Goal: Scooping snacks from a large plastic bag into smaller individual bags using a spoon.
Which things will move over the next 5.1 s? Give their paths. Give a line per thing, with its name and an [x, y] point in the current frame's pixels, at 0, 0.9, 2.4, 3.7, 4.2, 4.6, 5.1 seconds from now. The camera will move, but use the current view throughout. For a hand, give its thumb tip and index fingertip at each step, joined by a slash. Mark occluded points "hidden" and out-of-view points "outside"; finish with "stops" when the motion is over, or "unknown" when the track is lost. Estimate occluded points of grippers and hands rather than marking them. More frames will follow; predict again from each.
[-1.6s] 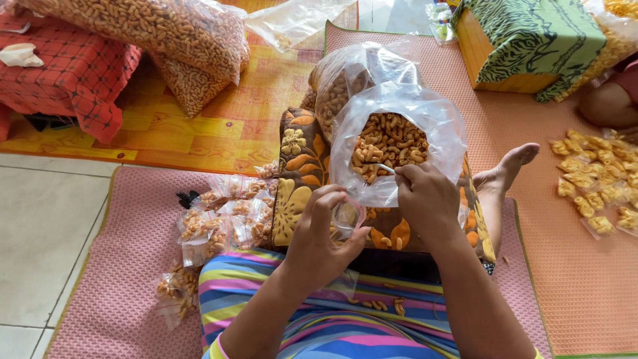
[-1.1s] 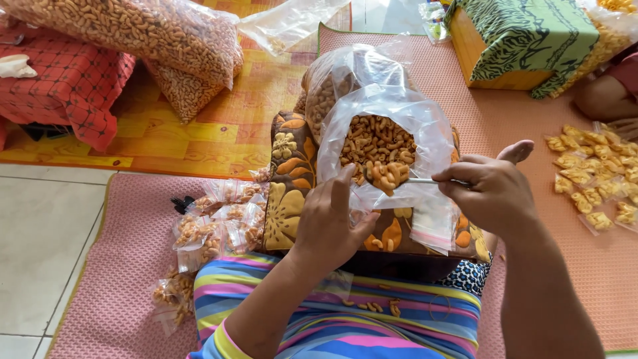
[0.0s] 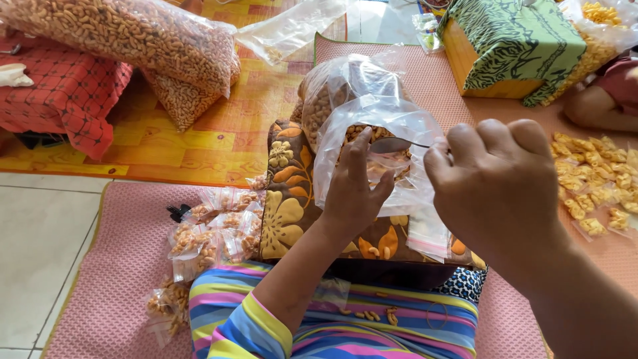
metal spoon: [399, 145] [357, 184] [385, 221] [412, 197] [430, 225] [443, 261] [392, 316]
small clear zip bag: [384, 170] [315, 217] [365, 232] [372, 238] [373, 266] [374, 294] [361, 334]
left hand: [391, 175]/[369, 131] [292, 208]/[305, 203] [365, 244]/[363, 184] [366, 232]/[365, 235] [360, 260]/[359, 259] [369, 298]/[362, 269] [368, 334]/[366, 330]
right hand: [453, 153]/[448, 148] [376, 186]/[376, 184] [430, 214]/[421, 217] [396, 239]/[402, 230] [406, 267]/[406, 251] [398, 280]/[403, 274] [380, 328]/[376, 318]

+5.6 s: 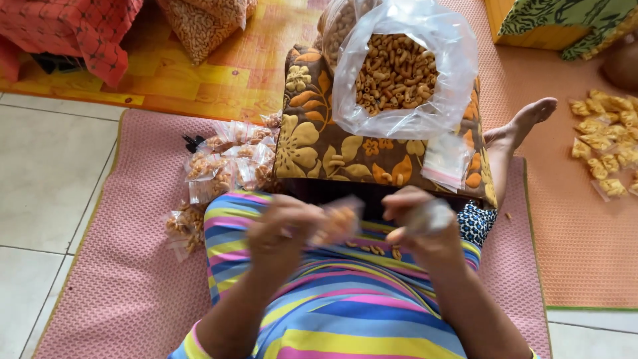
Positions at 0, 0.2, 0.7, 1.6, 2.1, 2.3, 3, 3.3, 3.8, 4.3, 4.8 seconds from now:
metal spoon: [431, 217] [382, 221] [333, 227] [362, 191] [346, 187] [316, 213] [300, 179] [318, 147] [353, 143] [374, 132] [364, 138]
small clear zip bag: [336, 222] [199, 188] hidden hidden hidden hidden hidden hidden hidden hidden hidden
small clear zip bag: [344, 222] [344, 222] [332, 225] [362, 197] [332, 218] [324, 210] [317, 198] [341, 177] [386, 138] [392, 145] hidden
left hand: [316, 219]/[319, 220] [166, 186]/[168, 188] [176, 213]/[173, 199] [362, 199]/[369, 190] [344, 224]/[333, 208] [330, 227]/[329, 215] [325, 198]/[320, 209] [342, 171]/[349, 175] [373, 157]/[383, 151] [397, 147]/[397, 149] [400, 170]/[382, 162]
right hand: [387, 241]/[385, 211] [379, 222]/[368, 214] [357, 235]/[351, 229] [382, 199]/[372, 189] [348, 217]/[350, 219] [331, 231]/[335, 232] [327, 194]/[326, 203] [349, 163]/[349, 167] [377, 159]/[375, 164] [394, 151]/[389, 148] [401, 139]/[405, 145]

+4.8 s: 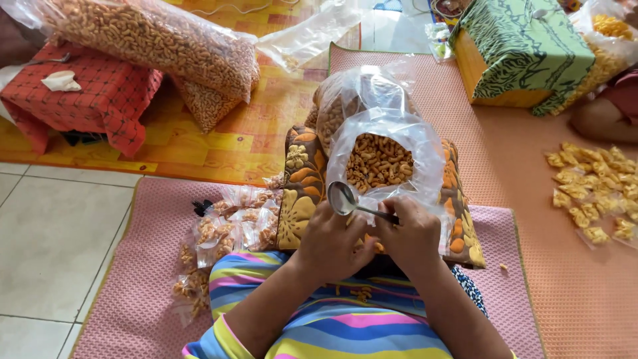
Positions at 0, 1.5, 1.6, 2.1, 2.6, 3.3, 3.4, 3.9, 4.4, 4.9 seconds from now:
metal spoon: [350, 202] [412, 182] [410, 188] [401, 173] [394, 161] [394, 168] [400, 171] [397, 197] [387, 187] [391, 217]
small clear zip bag: hidden [377, 195] [379, 197] [378, 200] [363, 195] [369, 197] [371, 196] [378, 205] [360, 202] [351, 229]
left hand: [379, 234]/[364, 226] [384, 204]/[374, 160] [385, 205]/[379, 159] [391, 204]/[377, 156] [374, 207]/[352, 157] [378, 209]/[360, 157] [376, 209]/[360, 155] [383, 211]/[374, 158] [384, 208]/[336, 159] [347, 218]/[310, 176]
right hand: [382, 202]/[385, 208] [459, 184]/[448, 180] [460, 184]/[444, 184] [410, 192]/[410, 188] [409, 171]/[408, 174] [418, 180]/[417, 179] [432, 184]/[428, 180] [416, 187]/[411, 185] [393, 212]/[400, 187] [375, 225]/[382, 224]

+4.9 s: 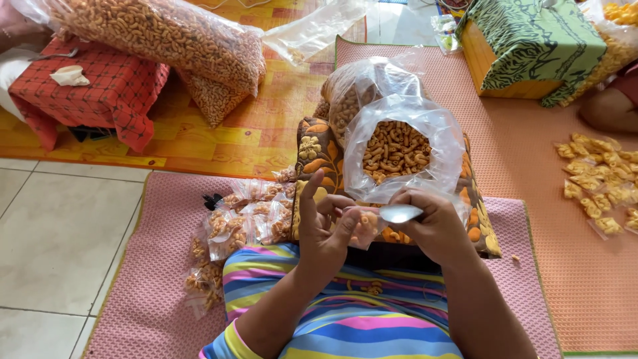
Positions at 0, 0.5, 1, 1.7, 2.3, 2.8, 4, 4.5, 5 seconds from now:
metal spoon: [402, 213] [417, 223] [427, 224] [405, 244] [382, 262] [415, 227] [420, 221] [402, 237] [362, 254]
small clear zip bag: [362, 226] [364, 242] [368, 237] [361, 242] [354, 251] [188, 265] hidden hidden hidden
small clear zip bag: hidden hidden hidden hidden hidden [448, 204] [369, 245] [357, 220] [361, 233]
left hand: [358, 215]/[320, 173] [355, 227]/[317, 181] [356, 232]/[318, 191] [360, 244]/[329, 190] [355, 243]/[333, 203] [177, 266]/[180, 263] [362, 235]/[370, 212] [374, 247]/[369, 243] [375, 242]/[380, 243]
right hand: [386, 222]/[393, 220] [387, 227]/[395, 230] [387, 226]/[394, 228] [370, 229]/[375, 236] [358, 238]/[360, 242] [442, 224]/[442, 209] [389, 230]/[384, 226] [370, 246]/[373, 246] [370, 242]/[374, 242]

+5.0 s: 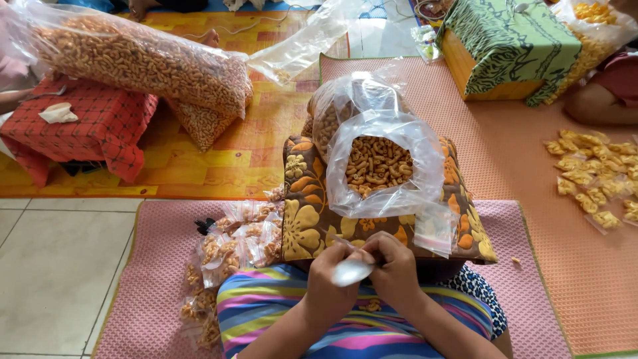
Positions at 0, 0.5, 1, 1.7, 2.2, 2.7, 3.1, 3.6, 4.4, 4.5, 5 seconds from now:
metal spoon: [355, 270] [380, 238] [385, 214] [393, 182] [395, 206] [399, 183] [401, 167] [375, 179] [370, 200] [367, 195] [359, 216]
small clear zip bag: [351, 249] [344, 247] [324, 239] [359, 221] [373, 217] [359, 218] [348, 220] [338, 219] [368, 213] [364, 214] [359, 230]
left hand: [364, 259]/[370, 259] [352, 255]/[344, 246] [339, 260]/[325, 267] [376, 227]/[357, 190] [371, 228]/[373, 181] [400, 190]/[384, 140] [365, 225]/[333, 184] [360, 224]/[322, 182] [378, 218]/[354, 169] [377, 211]/[345, 167] [355, 230]/[319, 179]
right hand: [362, 257]/[366, 257] [365, 254]/[365, 237] [394, 174]/[397, 188] [418, 197]/[408, 191] [439, 198]/[419, 203] [393, 151]/[399, 155] [424, 170]/[430, 177] [396, 187]/[395, 184] [395, 197]/[395, 206] [399, 205]/[397, 209] [370, 224]/[376, 205]

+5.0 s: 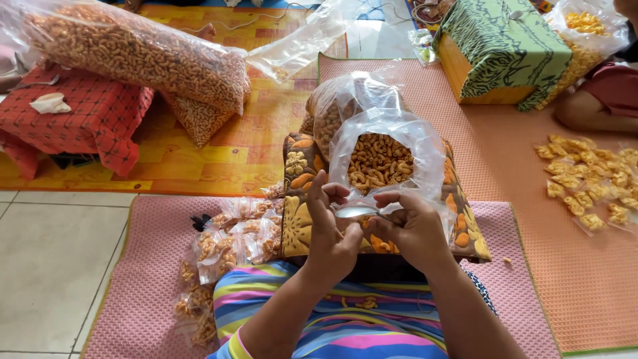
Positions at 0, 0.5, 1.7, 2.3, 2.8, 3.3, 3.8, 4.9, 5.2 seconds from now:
metal spoon: [359, 211] [418, 211] [411, 251] [392, 266] [381, 272] [361, 279] [403, 228] [411, 215] [389, 235]
small clear zip bag: [359, 225] [366, 234] [362, 255] [361, 257] [355, 258] [344, 260] [211, 258] hidden hidden
small clear zip bag: hidden hidden hidden hidden hidden hidden [432, 209] [378, 233] [373, 238]
left hand: [355, 226]/[321, 173] [357, 221]/[356, 216] [355, 240]/[347, 211] [356, 242]/[347, 207] [353, 248]/[337, 206] [340, 254]/[333, 222] [186, 255]/[193, 252] [376, 223]/[375, 210] [372, 216]/[373, 211]
right hand: [369, 220]/[376, 201] [377, 223]/[383, 219] [373, 239]/[378, 239] [363, 244]/[365, 243] [357, 245]/[362, 247] [351, 253]/[356, 250] [415, 224]/[419, 222] [388, 225]/[382, 214] [381, 233]/[374, 231]

